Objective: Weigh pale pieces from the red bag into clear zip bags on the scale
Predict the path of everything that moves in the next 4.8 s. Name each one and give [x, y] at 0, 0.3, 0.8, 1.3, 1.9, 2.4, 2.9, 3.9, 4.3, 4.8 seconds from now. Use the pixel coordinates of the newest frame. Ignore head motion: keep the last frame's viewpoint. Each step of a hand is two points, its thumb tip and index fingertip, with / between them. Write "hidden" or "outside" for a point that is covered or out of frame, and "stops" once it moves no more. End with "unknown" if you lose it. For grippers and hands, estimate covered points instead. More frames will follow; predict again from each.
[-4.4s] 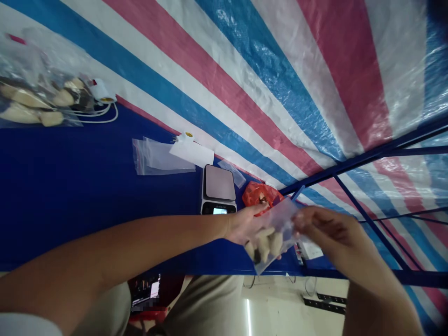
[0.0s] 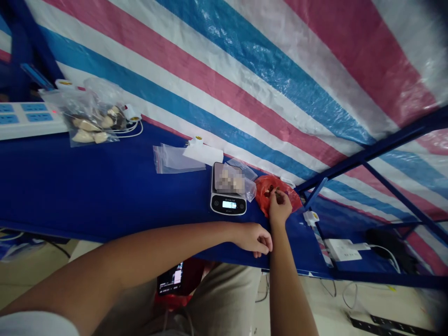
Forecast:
small pale piece with dark edge: [274, 192] [279, 194] [288, 192] [284, 192] [263, 200] [260, 200] [261, 202] [266, 209] [268, 212] [270, 200]
left hand: [267, 253]/[269, 253] [266, 252]/[268, 253] [266, 251]/[268, 252] [267, 248]/[268, 248] [266, 202]/[258, 211] [260, 201]/[256, 211] [259, 201]/[256, 213] unknown
right hand: [273, 191]/[275, 191] [278, 193]/[280, 191] [286, 193]/[288, 193] [281, 192]/[285, 192] [262, 201]/[264, 200] [261, 202]/[262, 201] [263, 202]/[264, 202] [262, 223]/[273, 205] [271, 215]/[271, 213] [268, 202]/[272, 202]

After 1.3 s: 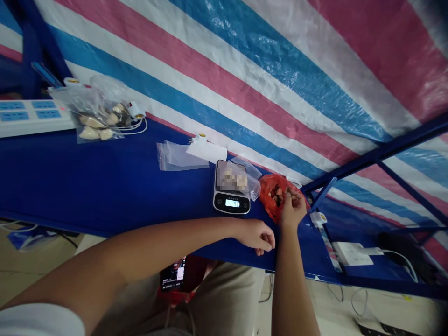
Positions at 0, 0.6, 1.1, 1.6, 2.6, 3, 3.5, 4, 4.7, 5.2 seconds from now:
small pale piece with dark edge: [290, 191] [268, 199] [264, 199] [266, 201] [270, 208] [272, 211] [275, 199] [264, 207] [261, 204] [264, 192]
left hand: [271, 250]/[272, 249] [270, 201]/[262, 210] [264, 200]/[260, 211] [263, 200]/[259, 212] unknown
right hand: [287, 191]/[290, 192] [266, 201]/[269, 200] [265, 201]/[267, 200] [267, 202]/[268, 202] [266, 223]/[278, 205] [275, 215]/[276, 213] [273, 201]/[277, 202] [266, 207]/[271, 210] [265, 207]/[268, 210] [265, 193]/[269, 196]

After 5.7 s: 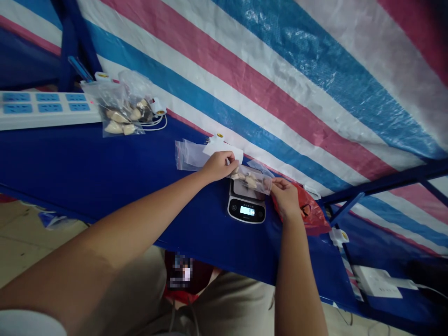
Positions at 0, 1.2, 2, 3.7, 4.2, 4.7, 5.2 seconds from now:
left hand: [239, 163]/[233, 167] [224, 148]/[210, 153] [225, 155]/[213, 160] [228, 155]/[221, 157] [231, 149]/[213, 153] [224, 152]/[220, 153] [218, 158]/[219, 162]
right hand: [265, 183]/[269, 183] [286, 185]/[295, 201] unknown

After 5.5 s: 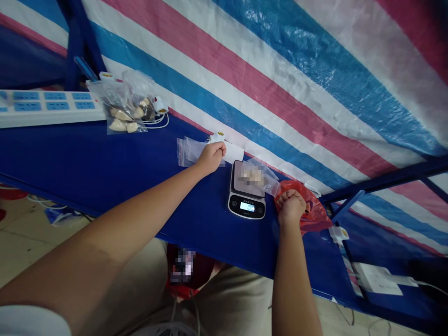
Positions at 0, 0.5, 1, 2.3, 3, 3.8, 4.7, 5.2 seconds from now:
clear zip bag of pale pieces: [256, 176] [256, 176] [256, 176] [256, 176] [254, 176] [263, 173] [137, 121] [137, 121]
left hand: [219, 154]/[222, 157] [219, 154]/[223, 157] [220, 154]/[224, 157] [220, 155]/[224, 157] [220, 156]/[224, 159] [255, 167]/[249, 151] [224, 149]/[224, 144] [225, 154]/[226, 154]
right hand: [286, 197]/[289, 196] [286, 198]/[289, 196] [284, 193]/[288, 196] [291, 184]/[285, 188] [278, 182]/[278, 179] [292, 180]/[294, 171] [297, 187]/[287, 196] [285, 186]/[281, 196]

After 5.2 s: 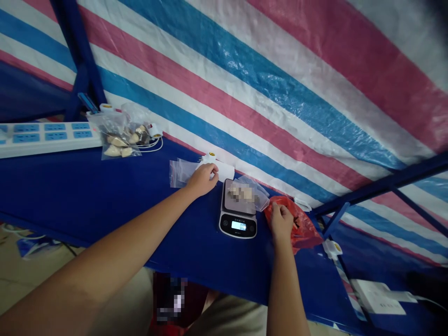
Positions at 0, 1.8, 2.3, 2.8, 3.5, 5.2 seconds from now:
clear zip bag: hidden hidden [182, 154] [251, 287] [243, 294] [241, 302]
right hand: [274, 202]/[272, 212] [150, 136]/[158, 136] [192, 153]/[198, 164] [271, 272]/[279, 290] [280, 275]/[272, 274] unknown

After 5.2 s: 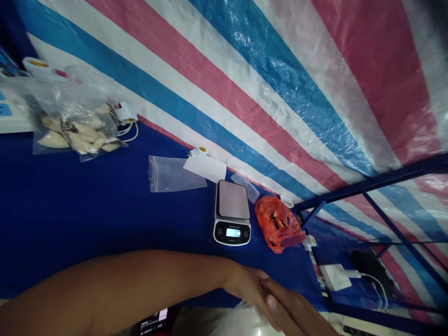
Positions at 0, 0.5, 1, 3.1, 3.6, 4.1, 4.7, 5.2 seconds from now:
clear zip bag: [239, 322] [241, 319] [248, 312] [245, 311] [254, 261] [251, 253] [251, 245] [251, 244]
handful of pale pieces: hidden hidden hidden [280, 214] [282, 220] [257, 199] [267, 204] [250, 243]
left hand: outside/[279, 320] [282, 333]/[288, 307] [284, 314]/[285, 305] [278, 321]/[284, 298] [287, 249]/[285, 236] [278, 240]/[272, 224] [272, 232]/[268, 213] [273, 239]/[272, 217]

